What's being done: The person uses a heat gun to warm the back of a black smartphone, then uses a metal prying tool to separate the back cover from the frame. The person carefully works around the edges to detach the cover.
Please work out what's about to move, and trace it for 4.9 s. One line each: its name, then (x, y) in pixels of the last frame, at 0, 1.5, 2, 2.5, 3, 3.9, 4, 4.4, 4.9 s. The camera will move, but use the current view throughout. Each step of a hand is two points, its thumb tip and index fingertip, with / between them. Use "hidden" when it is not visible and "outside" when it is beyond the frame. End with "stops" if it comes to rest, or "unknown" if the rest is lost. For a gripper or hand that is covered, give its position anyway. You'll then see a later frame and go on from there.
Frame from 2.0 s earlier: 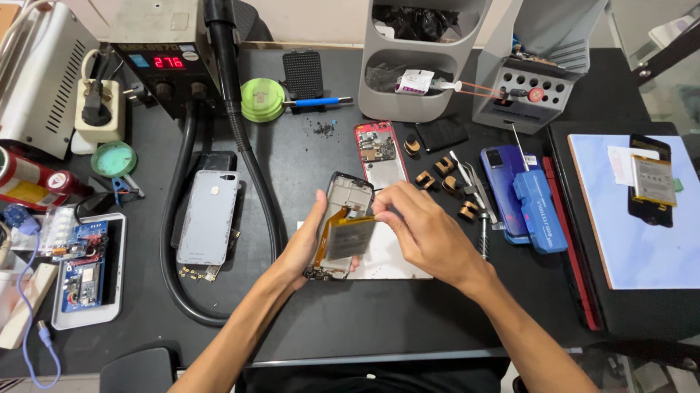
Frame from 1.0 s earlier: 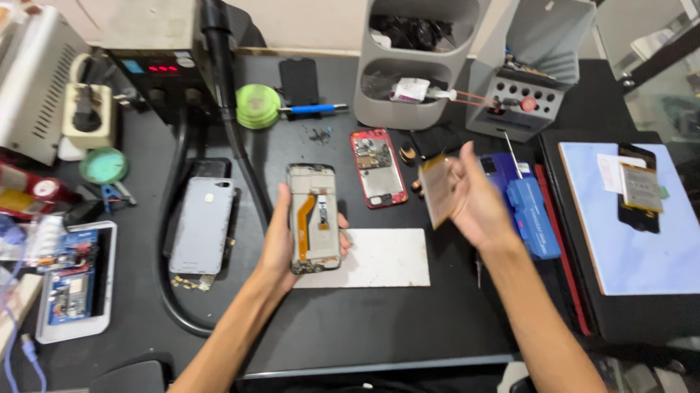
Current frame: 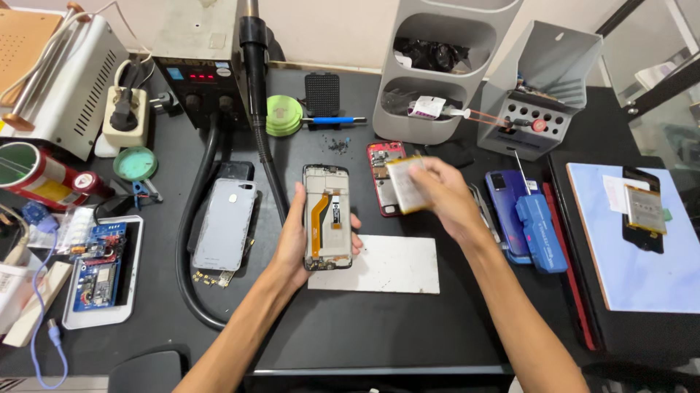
black smartphone: (327, 217) (350, 212) (353, 213) (374, 218) (379, 252) (398, 261) (396, 262) (373, 268) (373, 268)
silver battery with yellow edges: (408, 184) (393, 172) stops
black heat gun with hose: (255, 68) (255, 68) (255, 68) (255, 68) (255, 68) (245, 61) (245, 47) (310, 111) (350, 242)
left hand: (297, 185)/(348, 203) (320, 204)/(328, 178) (331, 203)/(322, 168) (326, 212)/(319, 190) (308, 180)/(309, 181) (249, 86)/(246, 110) (252, 80)/(248, 102) (283, 146)/(278, 162) (342, 284)/(337, 276)
right hand: (418, 169)/(411, 161) (343, 270)/(357, 226) (351, 271)/(353, 231) (381, 238)/(373, 211) (375, 285)/(374, 225) (356, 299)/(350, 242) (356, 294)/(349, 243) (365, 289)/(351, 243) (388, 279)/(393, 231)

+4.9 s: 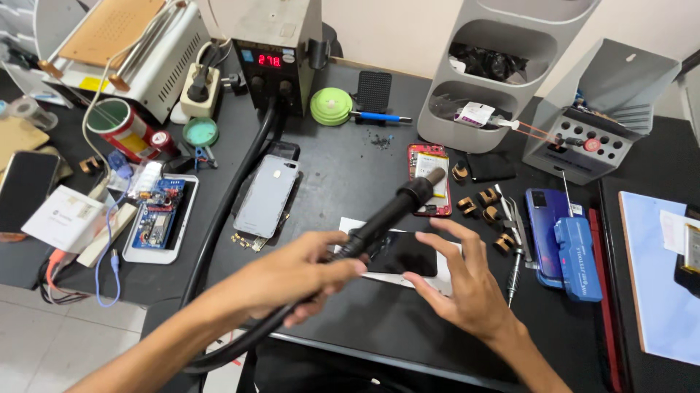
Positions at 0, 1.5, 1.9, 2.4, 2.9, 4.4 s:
black heat gun with hose: (374, 227) (380, 211) (320, 189) (361, 187) (339, 189) (136, 129)
left hand: (360, 271)/(358, 265) (382, 253)/(369, 180) (341, 199)/(329, 167) (382, 171)/(368, 152) (364, 181)/(354, 160) (132, 90)/(120, 90)
right hand: (407, 280)/(420, 232) (359, 209)/(362, 173) (431, 222)/(427, 205) (396, 295)/(413, 243) (415, 290)/(436, 240) (367, 244)/(371, 242)

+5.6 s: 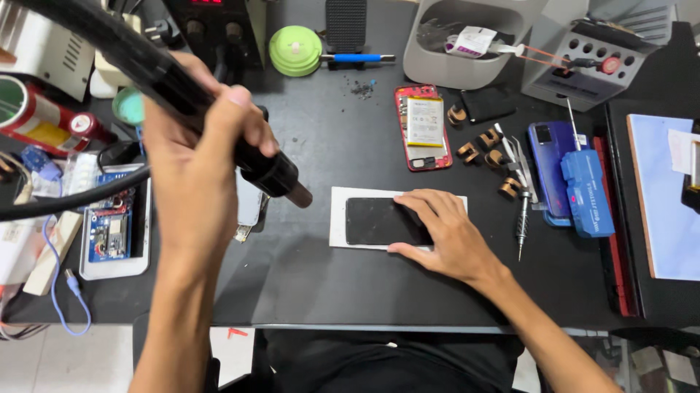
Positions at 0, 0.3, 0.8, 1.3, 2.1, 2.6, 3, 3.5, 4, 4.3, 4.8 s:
black heat gun with hose: (224, 133) (247, 140) (251, 138) (254, 142) (356, 169) (313, 167) (348, 200) (316, 173) (373, 163) (414, 149) (325, 167)
left hand: (240, 93)/(215, 93) (269, 107)/(244, 103) (272, 105)/(248, 98) (272, 106)/(250, 99) (378, 165)/(367, 139) (337, 154)/(323, 134) (371, 205)/(368, 184) (342, 160)/(327, 150) (405, 132)/(384, 167) (450, 120)/(426, 157) (349, 127)/(337, 168)
right hand: (391, 253)/(398, 201) (395, 259)/(402, 194) (395, 236)/(404, 164) (393, 155)/(403, 141) (436, 205)/(440, 194) (424, 208)/(428, 193) (418, 211)/(425, 195) (423, 208)/(435, 213) (441, 207)/(433, 210) (480, 201)/(440, 204) (483, 199)/(443, 204)

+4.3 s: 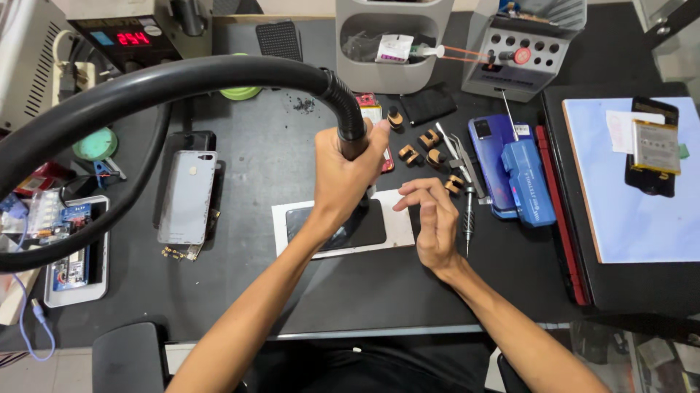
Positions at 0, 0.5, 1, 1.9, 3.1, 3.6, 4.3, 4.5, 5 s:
black heat gun with hose: (355, 155) (268, 181) (267, 223) (364, 210) (297, 179) (355, 174) (299, 179) (290, 180) (261, 185)
left hand: (385, 123)/(368, 161) (289, 141)/(281, 181) (298, 195)/(282, 234) (396, 193)/(377, 225) (321, 144)/(314, 181) (385, 144)/(373, 182) (324, 143)/(317, 182) (315, 144)/(310, 183) (281, 148)/(273, 186)
right hand: (430, 199)/(401, 206) (434, 197)/(405, 206) (448, 197)/(415, 203) (439, 197)/(408, 202) (451, 196)/(413, 200) (442, 199)/(406, 204) (441, 194)/(412, 201) (415, 194)/(418, 206) (413, 193)/(414, 196)

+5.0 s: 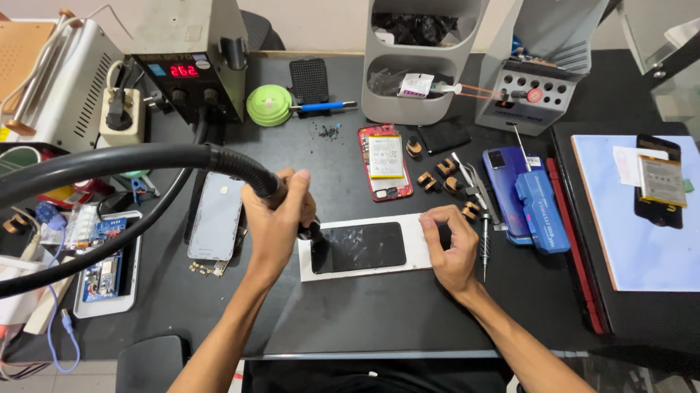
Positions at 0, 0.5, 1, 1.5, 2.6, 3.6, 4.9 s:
black heat gun with hose: (287, 205) (282, 204) (276, 206) (286, 214) (289, 247) (364, 233) (284, 240)
left hand: (307, 172)/(298, 207) (301, 167)/(292, 205) (290, 169)/(285, 204) (308, 182)/(300, 218) (315, 220)/(309, 255) (397, 216)/(381, 248) (301, 208)/(298, 243)
right hand: (427, 218)/(428, 221) (437, 216)/(428, 220) (463, 226)/(448, 244) (438, 221)/(430, 234) (450, 259)/(441, 265) (436, 249)/(434, 249) (432, 250)/(436, 252)

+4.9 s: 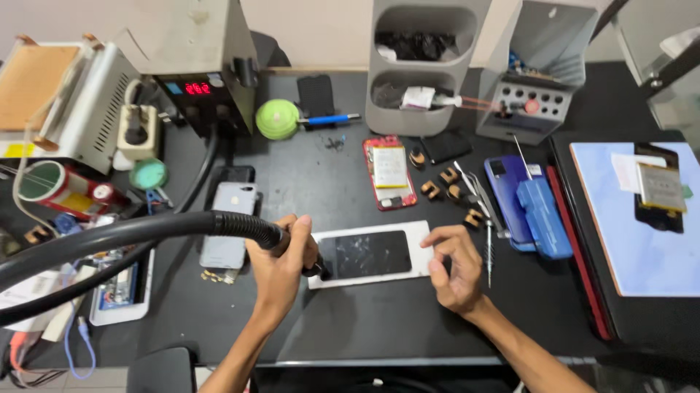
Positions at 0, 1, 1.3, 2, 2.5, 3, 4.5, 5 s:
black heat gun with hose: (291, 249) (335, 208) (377, 197) (288, 231) (359, 246) (344, 250) (380, 229) (318, 249)
left hand: (307, 218)/(305, 252) (354, 177)/(349, 208) (402, 173)/(390, 206) (306, 203)/(302, 237) (390, 227)/(376, 260) (376, 229)/(367, 254) (409, 212)/(392, 243) (347, 228)/(331, 262)
right hand: (437, 259)/(440, 260) (436, 239)/(437, 243) (446, 239)/(441, 243) (456, 231)/(450, 236) (456, 235)/(450, 241) (458, 237)/(449, 244) (442, 241)/(443, 245) (441, 243)/(442, 244)

